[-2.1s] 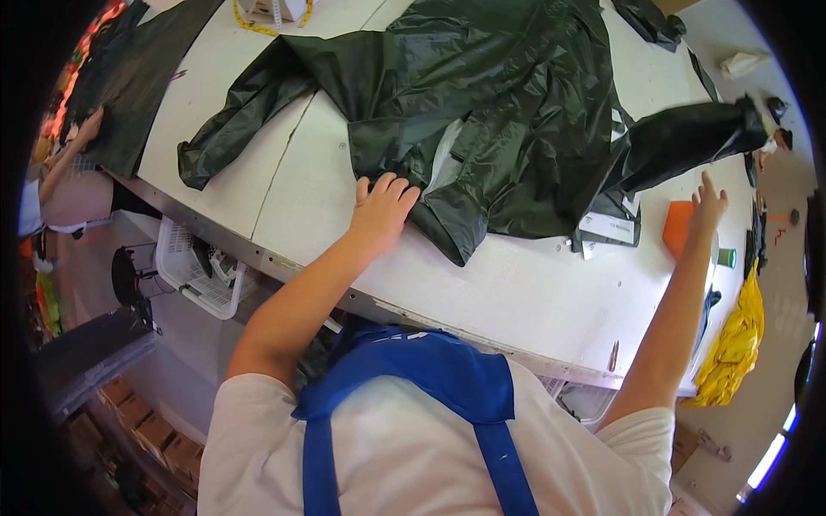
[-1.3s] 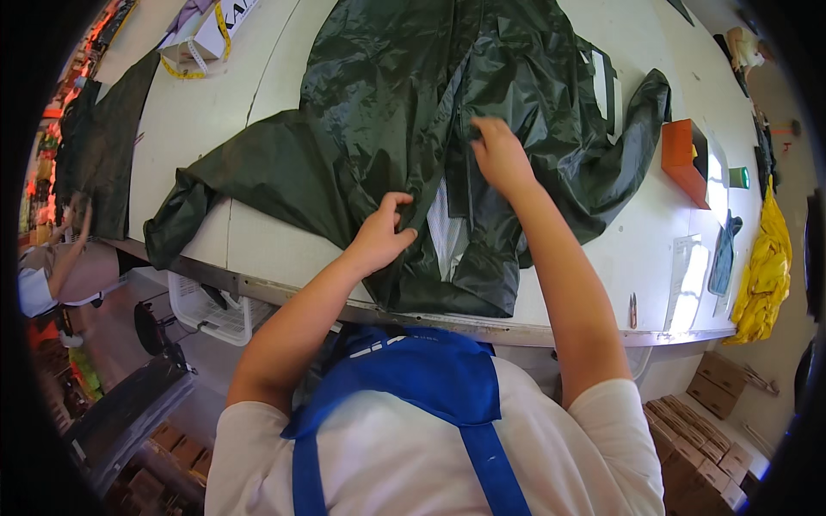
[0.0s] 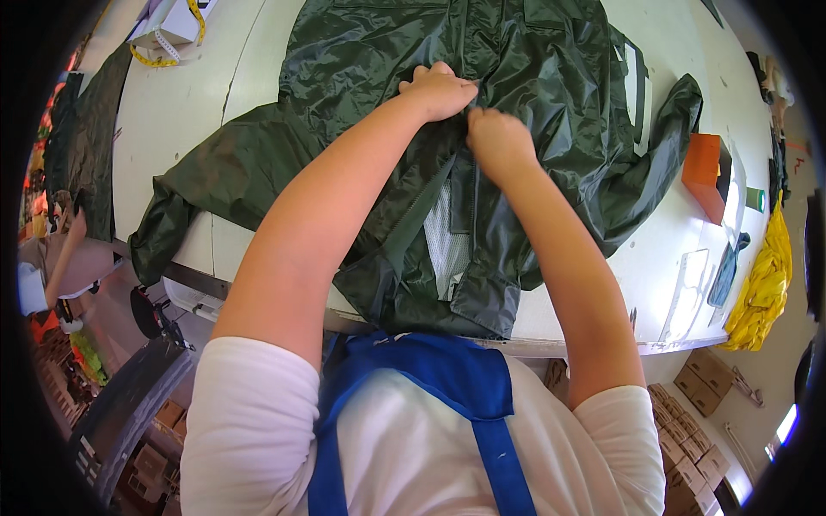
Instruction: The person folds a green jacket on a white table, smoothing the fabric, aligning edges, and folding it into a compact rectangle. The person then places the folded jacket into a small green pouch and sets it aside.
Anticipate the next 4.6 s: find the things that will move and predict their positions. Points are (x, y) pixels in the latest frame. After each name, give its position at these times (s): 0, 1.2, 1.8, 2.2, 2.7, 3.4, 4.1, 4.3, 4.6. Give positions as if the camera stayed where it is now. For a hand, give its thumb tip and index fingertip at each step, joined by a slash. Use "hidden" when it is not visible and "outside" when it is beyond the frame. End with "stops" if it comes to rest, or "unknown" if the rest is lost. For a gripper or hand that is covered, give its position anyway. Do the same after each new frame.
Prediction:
dark green rain jacket: (454, 116) (465, 142) (466, 147) (444, 152) (422, 166) (384, 299) (408, 315) (425, 314) (488, 160)
left hand: (472, 89)/(474, 84) (455, 172)/(480, 154) (451, 275)/(467, 255) (216, 213)/(177, 204) (197, 298)/(195, 280) (270, 335)/(284, 328) (339, 404)/(333, 389) (315, 393)/(309, 370) (359, 288)/(356, 241)
right hand: (474, 133)/(480, 126) (495, 163)/(501, 152) (478, 271)/(482, 257) (509, 296)/(490, 273) (378, 340)/(361, 293) (364, 334)/(340, 297) (422, 367)/(431, 313) (430, 379)/(433, 336) (523, 281)/(515, 259)

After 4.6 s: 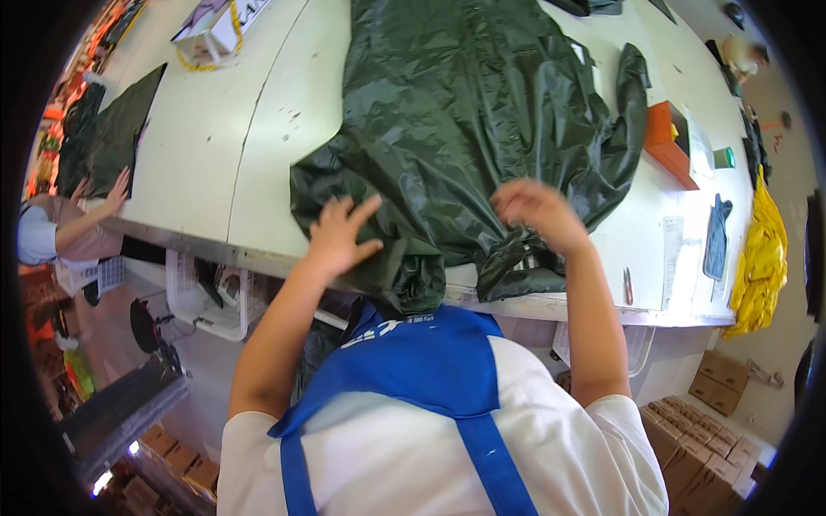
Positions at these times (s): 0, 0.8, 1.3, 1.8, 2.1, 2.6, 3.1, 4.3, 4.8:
dark green rain jacket: (471, 129) (488, 136) (464, 98) (454, 123) (441, 112) (432, 113) (468, 122) (465, 138) (468, 141)
small metal thread snips: (627, 286) (627, 286) (627, 286) (627, 286) (627, 286) (627, 286) (627, 286) (549, 230) (545, 229)
left hand: (367, 246)/(367, 199) (419, 267)/(400, 242) (513, 170)/(507, 93) (456, 205)/(467, 168) (424, 161)/(439, 110) (452, 183)/(471, 179) (468, 210)/(491, 189) (498, 224)/(497, 208) (496, 223)/(494, 206)
right hand: (510, 210)/(500, 196) (634, 155)/(634, 171) (478, 242)/(462, 231) (557, 200)/(519, 175) (492, 231)/(498, 199) (529, 203)/(499, 202) (545, 229)/(554, 194) (524, 231)/(524, 223) (535, 243)/(548, 214)

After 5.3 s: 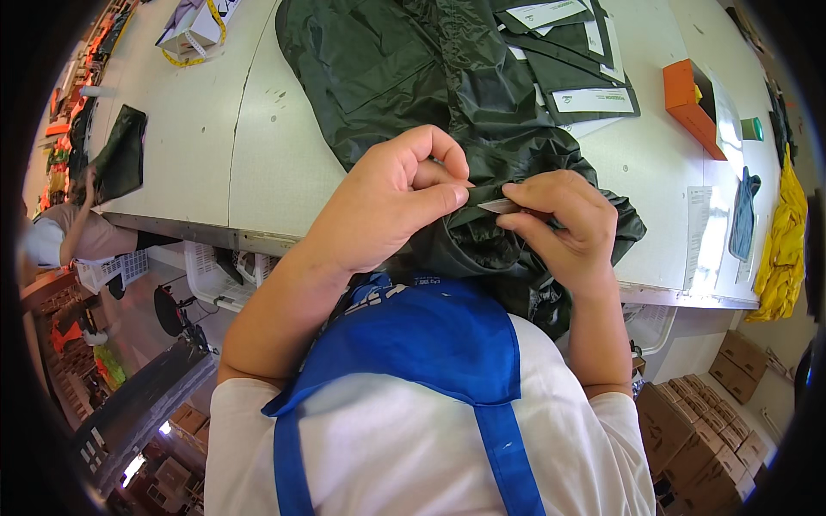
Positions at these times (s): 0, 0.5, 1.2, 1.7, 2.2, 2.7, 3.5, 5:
dark green rain jacket: (426, 103) (426, 103) (450, 127) (469, 133) (475, 119) (465, 105) (436, 133) (452, 199)
small metal thread snips: (510, 206) (537, 180) (479, 252) (543, 247) (635, 240) (641, 210) hidden (541, 258)
left hand: (463, 197)/(459, 177) (413, 170)/(438, 172) (345, 180)/(380, 152) (466, 239)/(485, 207) (497, 259)/(518, 189) (471, 212)/(479, 168) (455, 258)/(467, 239) (368, 263)/(395, 239)
right hand: (505, 219)/(516, 193) (504, 205)/(508, 158) (465, 279)/(474, 234) (565, 286)/(567, 274) (584, 246)/(591, 223) (605, 222)/(603, 196) (611, 237)/(617, 225) (514, 267)/(517, 260)

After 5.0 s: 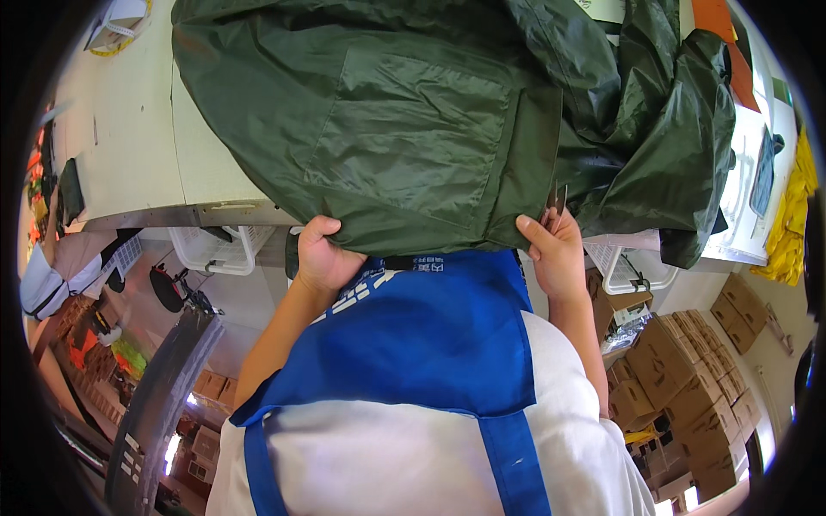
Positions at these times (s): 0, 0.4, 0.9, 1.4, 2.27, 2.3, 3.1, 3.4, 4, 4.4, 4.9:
dark green rain jacket: (432, 129) (441, 124) (434, 114) (441, 117) (443, 59) (447, 52) (440, 51) (454, 54) (481, 28) outside (507, 2)
small metal thread snips: (556, 206) (539, 210) (519, 106) (558, 125) hidden hidden (575, 40) (642, 18) (639, 8) (669, 2) (674, 11)
left hand: (333, 225)/(365, 186) (326, 220)/(335, 199) (503, 176)/(512, 135) (474, 115)/(481, 93) outside outside outside outside (558, 26)/(551, 10) (542, 75)/(554, 29) (595, 114)/(647, 95)
right hand: (520, 216)/(524, 205) (514, 225)/(519, 222) (485, 105)/(534, 100) (530, 129)/(535, 132) (529, 43)/(522, 18) (527, 61)/(505, 34) (525, 58)/(592, 1) (627, 19)/(632, 13) outside/(618, 4) outside/(652, 10) outside/(654, 4)

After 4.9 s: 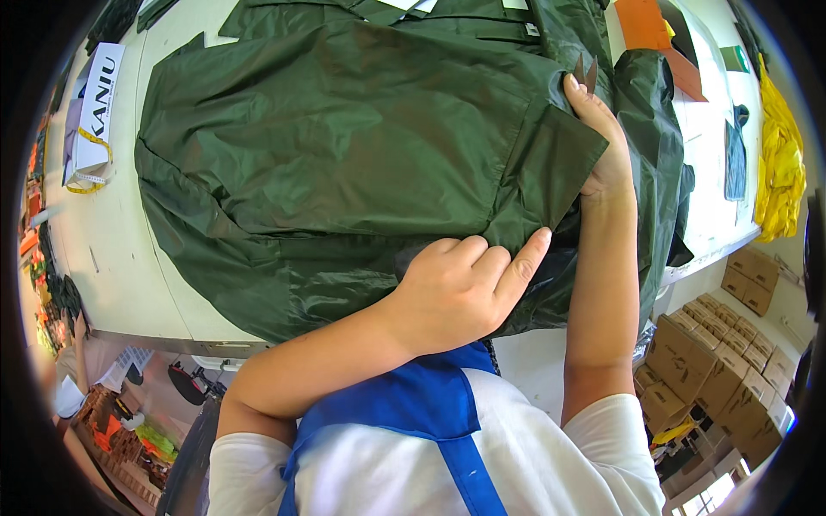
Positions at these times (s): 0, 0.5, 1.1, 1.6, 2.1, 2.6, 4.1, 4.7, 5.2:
dark green rain jacket: (387, 174) (381, 183) (398, 202) (369, 203) (401, 182) (316, 250) (281, 259) (217, 284) (345, 236)
small metal thread snips: (586, 77) (597, 65) hidden hidden hidden hidden (360, 324) (344, 354) hidden
left hand: (492, 269)/(545, 234) (483, 267)/(493, 241) (427, 196)/(414, 145) (223, 275)/(222, 272) (309, 250)/(314, 229) (227, 276)/(212, 257) (151, 238)/(137, 238) (110, 293)/(109, 269) (226, 314)/(207, 264)
right hand: (564, 68)/(560, 80) (578, 64)/(573, 79) (592, 59)/(572, 50) (622, 292)/(631, 276) (772, 184)/(768, 180) (249, 316)/(249, 293) (343, 319)/(346, 324) (340, 352)/(325, 338) (492, 275)/(519, 226)

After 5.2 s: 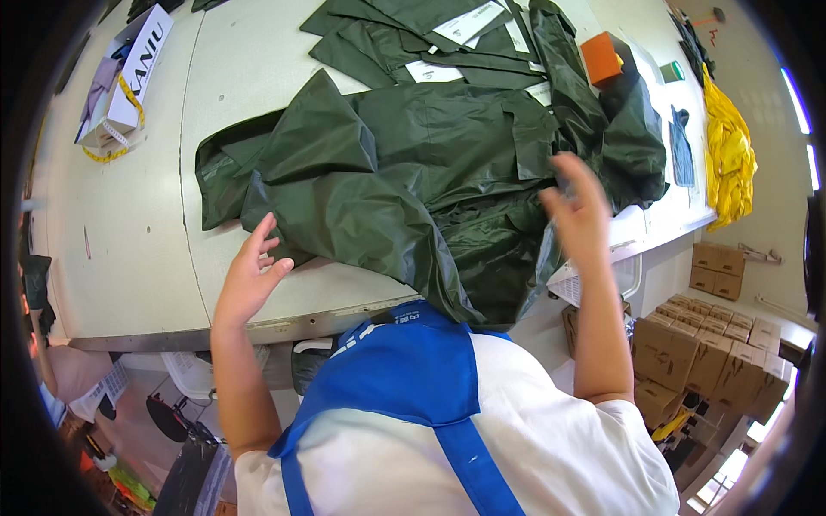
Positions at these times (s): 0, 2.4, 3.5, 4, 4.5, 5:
dark green rain jacket: (432, 181) (384, 87) (335, 139) (405, 136) (508, 115) (512, 148)
small metal thread snips: hidden hidden hidden (606, 220) (628, 203) (672, 293)

